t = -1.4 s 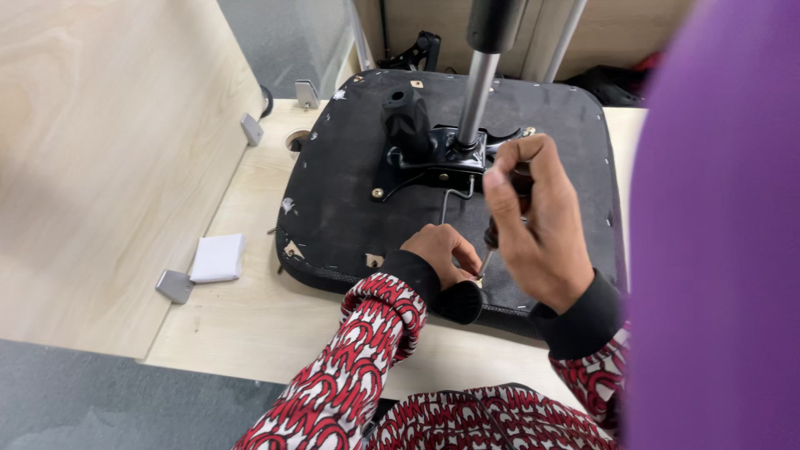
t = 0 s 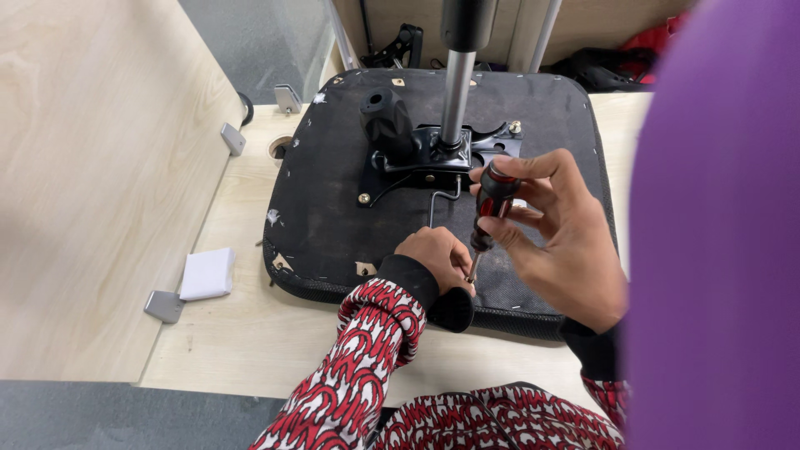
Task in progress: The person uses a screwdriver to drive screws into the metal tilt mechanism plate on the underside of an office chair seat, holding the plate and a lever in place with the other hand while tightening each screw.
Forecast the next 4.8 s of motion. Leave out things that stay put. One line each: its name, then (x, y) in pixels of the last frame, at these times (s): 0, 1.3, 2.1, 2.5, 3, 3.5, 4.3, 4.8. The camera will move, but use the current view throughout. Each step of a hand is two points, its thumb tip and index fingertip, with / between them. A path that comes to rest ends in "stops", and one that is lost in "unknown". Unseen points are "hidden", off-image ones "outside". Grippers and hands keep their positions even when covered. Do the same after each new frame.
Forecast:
red and black screwdriver: (490, 212) (525, 241) (489, 233) (484, 233) (490, 225) stops
right hand: (483, 229)/(505, 178) (508, 234)/(571, 191) (472, 240)/(499, 202) (472, 238)/(489, 191) (484, 244)/(502, 189) (491, 241)/(512, 187) (473, 243)/(504, 196) (473, 244)/(514, 196)

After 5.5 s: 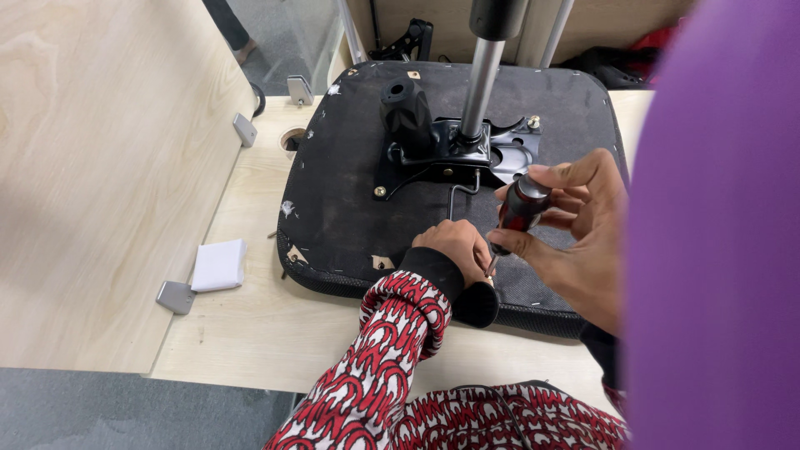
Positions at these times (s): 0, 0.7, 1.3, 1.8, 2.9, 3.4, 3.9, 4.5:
right hand: (496, 233)/(549, 189) (506, 231)/(534, 178) (504, 221)/(538, 165) (507, 227)/(541, 171) (494, 231)/(524, 182) (497, 225)/(530, 174) (498, 227)/(538, 181) (501, 232)/(537, 174)

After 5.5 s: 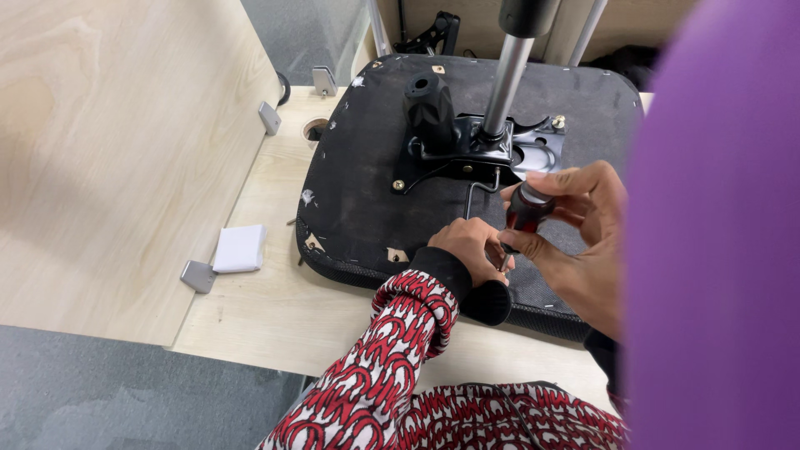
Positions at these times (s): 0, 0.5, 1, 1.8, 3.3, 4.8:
right hand: (504, 235)/(539, 187) (497, 236)/(537, 193) (510, 233)/(542, 183) (514, 231)/(545, 178) (519, 230)/(554, 181) (519, 231)/(556, 180)

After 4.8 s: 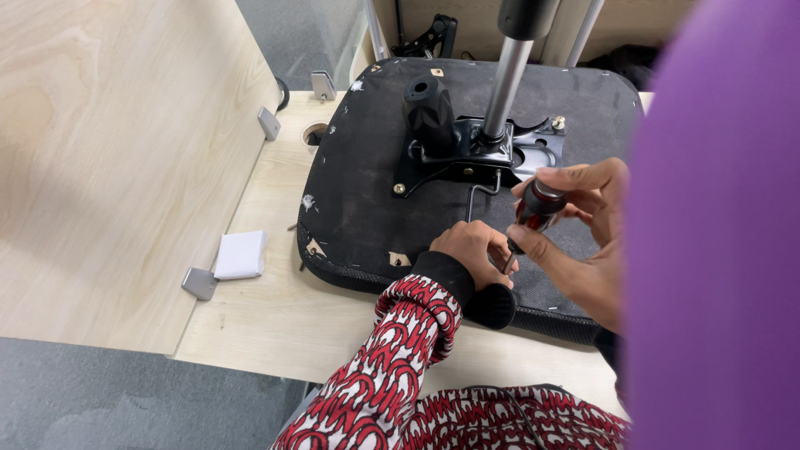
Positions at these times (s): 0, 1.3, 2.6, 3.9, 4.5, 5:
right hand: (517, 233)/(554, 181) (524, 237)/(550, 190) (519, 235)/(554, 187) (522, 235)/(548, 187) (513, 238)/(550, 182) (511, 242)/(541, 194)

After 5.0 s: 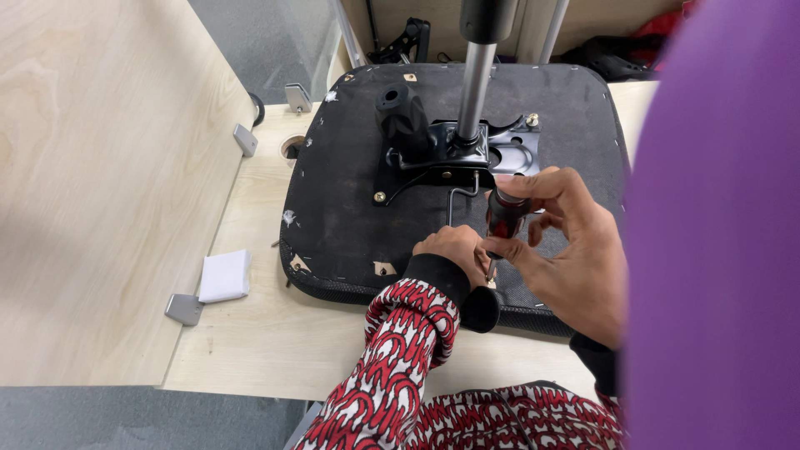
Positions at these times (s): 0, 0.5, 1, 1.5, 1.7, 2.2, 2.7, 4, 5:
right hand: (485, 244)/(510, 194) (485, 240)/(505, 185) (484, 244)/(504, 192) (482, 243)/(500, 187) (484, 244)/(500, 181) (490, 237)/(511, 178) (487, 241)/(516, 179) (488, 243)/(512, 177) (486, 238)/(526, 185)

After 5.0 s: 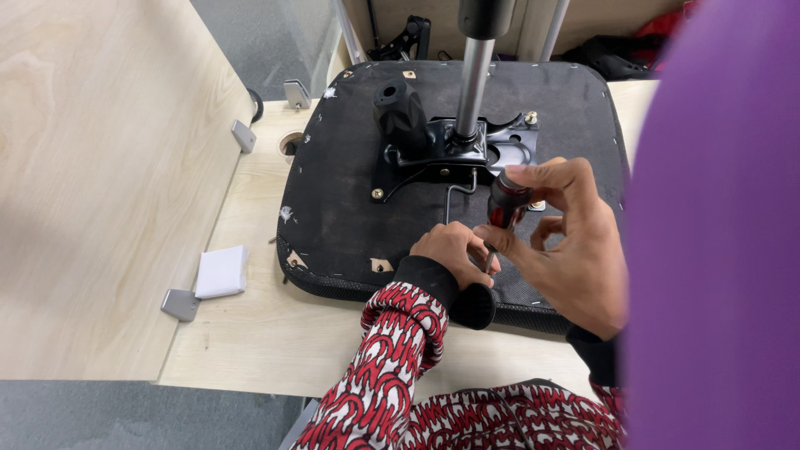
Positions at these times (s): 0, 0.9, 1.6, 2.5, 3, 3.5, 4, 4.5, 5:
left hand: (487, 282)/(487, 268) (488, 282)/(479, 260) (489, 280)/(490, 270) (489, 280)/(483, 263) (488, 278)/(488, 265) (485, 274)/(481, 255) (486, 276)/(484, 256) (492, 276)/(496, 254) (407, 277)/(427, 266)
right hand: (481, 234)/(522, 181) (477, 234)/(513, 190) (483, 227)/(524, 180) (482, 238)/(500, 185) (484, 237)/(509, 185) (487, 234)/(521, 185) (493, 232)/(537, 180) (483, 231)/(526, 178) (487, 229)/(521, 179)

